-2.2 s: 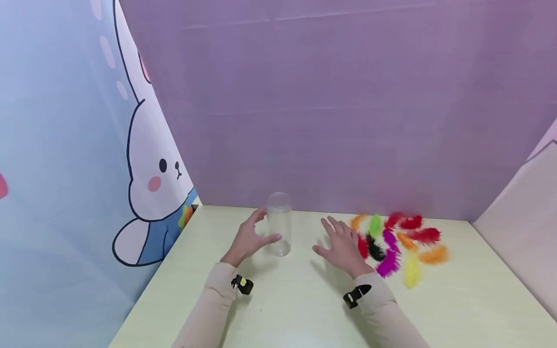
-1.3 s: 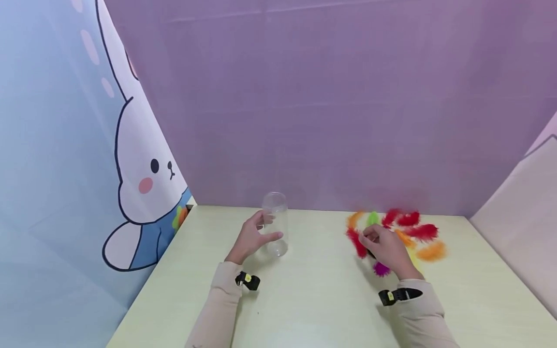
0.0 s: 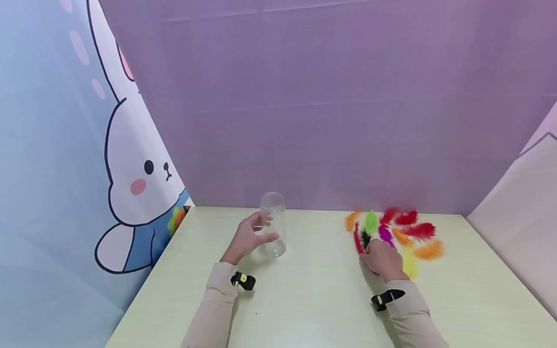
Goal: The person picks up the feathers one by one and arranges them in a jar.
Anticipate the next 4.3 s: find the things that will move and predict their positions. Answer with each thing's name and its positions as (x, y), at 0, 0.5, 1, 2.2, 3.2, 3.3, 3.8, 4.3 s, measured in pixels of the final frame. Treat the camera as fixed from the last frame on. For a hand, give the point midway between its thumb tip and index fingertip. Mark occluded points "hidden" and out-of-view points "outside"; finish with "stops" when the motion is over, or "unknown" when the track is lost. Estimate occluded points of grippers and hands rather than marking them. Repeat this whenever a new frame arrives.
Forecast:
red feather: (357, 239) (347, 231) (340, 228) (334, 218) (320, 207) (317, 205) (307, 192) (292, 192)
right hand: (365, 261) (363, 246) (357, 240) (352, 228) (339, 221) (337, 217) (329, 200) (313, 195)

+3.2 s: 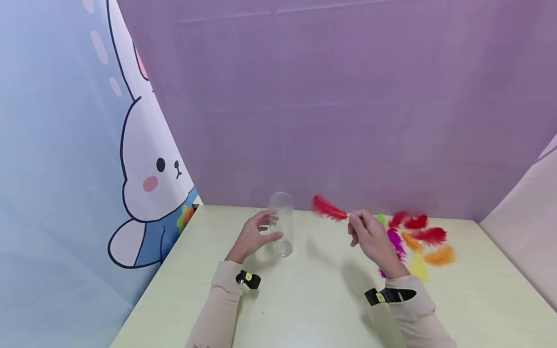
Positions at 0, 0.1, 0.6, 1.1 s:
red feather: (328, 208) (326, 205) (316, 192) (301, 192)
right hand: (347, 222) (346, 218) (338, 200) (322, 195)

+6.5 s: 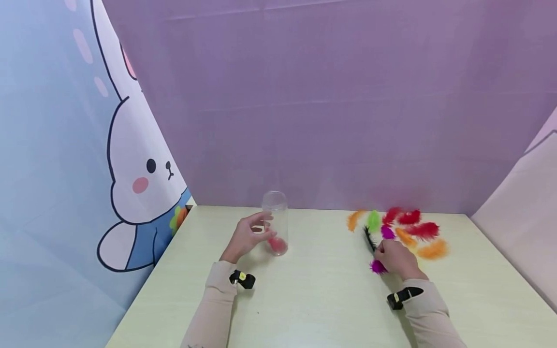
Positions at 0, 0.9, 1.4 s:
black feather: (369, 240) (364, 225) (363, 227)
right hand: (379, 259) (374, 241) (374, 234)

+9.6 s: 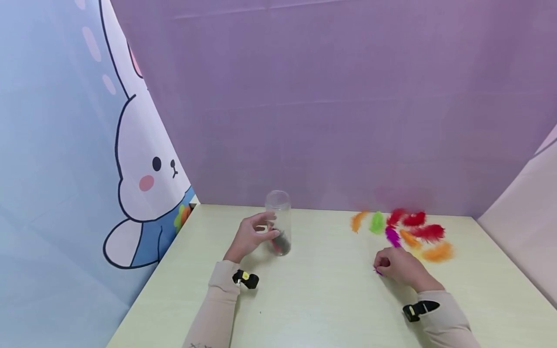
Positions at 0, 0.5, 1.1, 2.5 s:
magenta feather: (378, 270) (376, 269) (378, 258) (373, 254)
right hand: (375, 272) (374, 270) (375, 254) (378, 239)

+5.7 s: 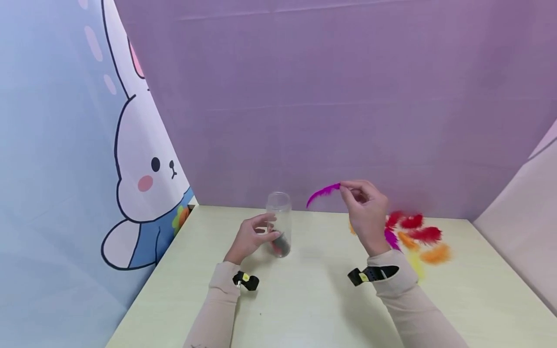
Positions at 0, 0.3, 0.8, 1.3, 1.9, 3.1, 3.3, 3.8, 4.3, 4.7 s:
magenta feather: (322, 192) (314, 189) (304, 184) (293, 184) (286, 196) (278, 237) stops
right hand: (339, 186) (331, 181) (320, 176) (307, 177) (294, 186) (292, 199) (302, 204) (340, 224) (378, 237) (400, 263)

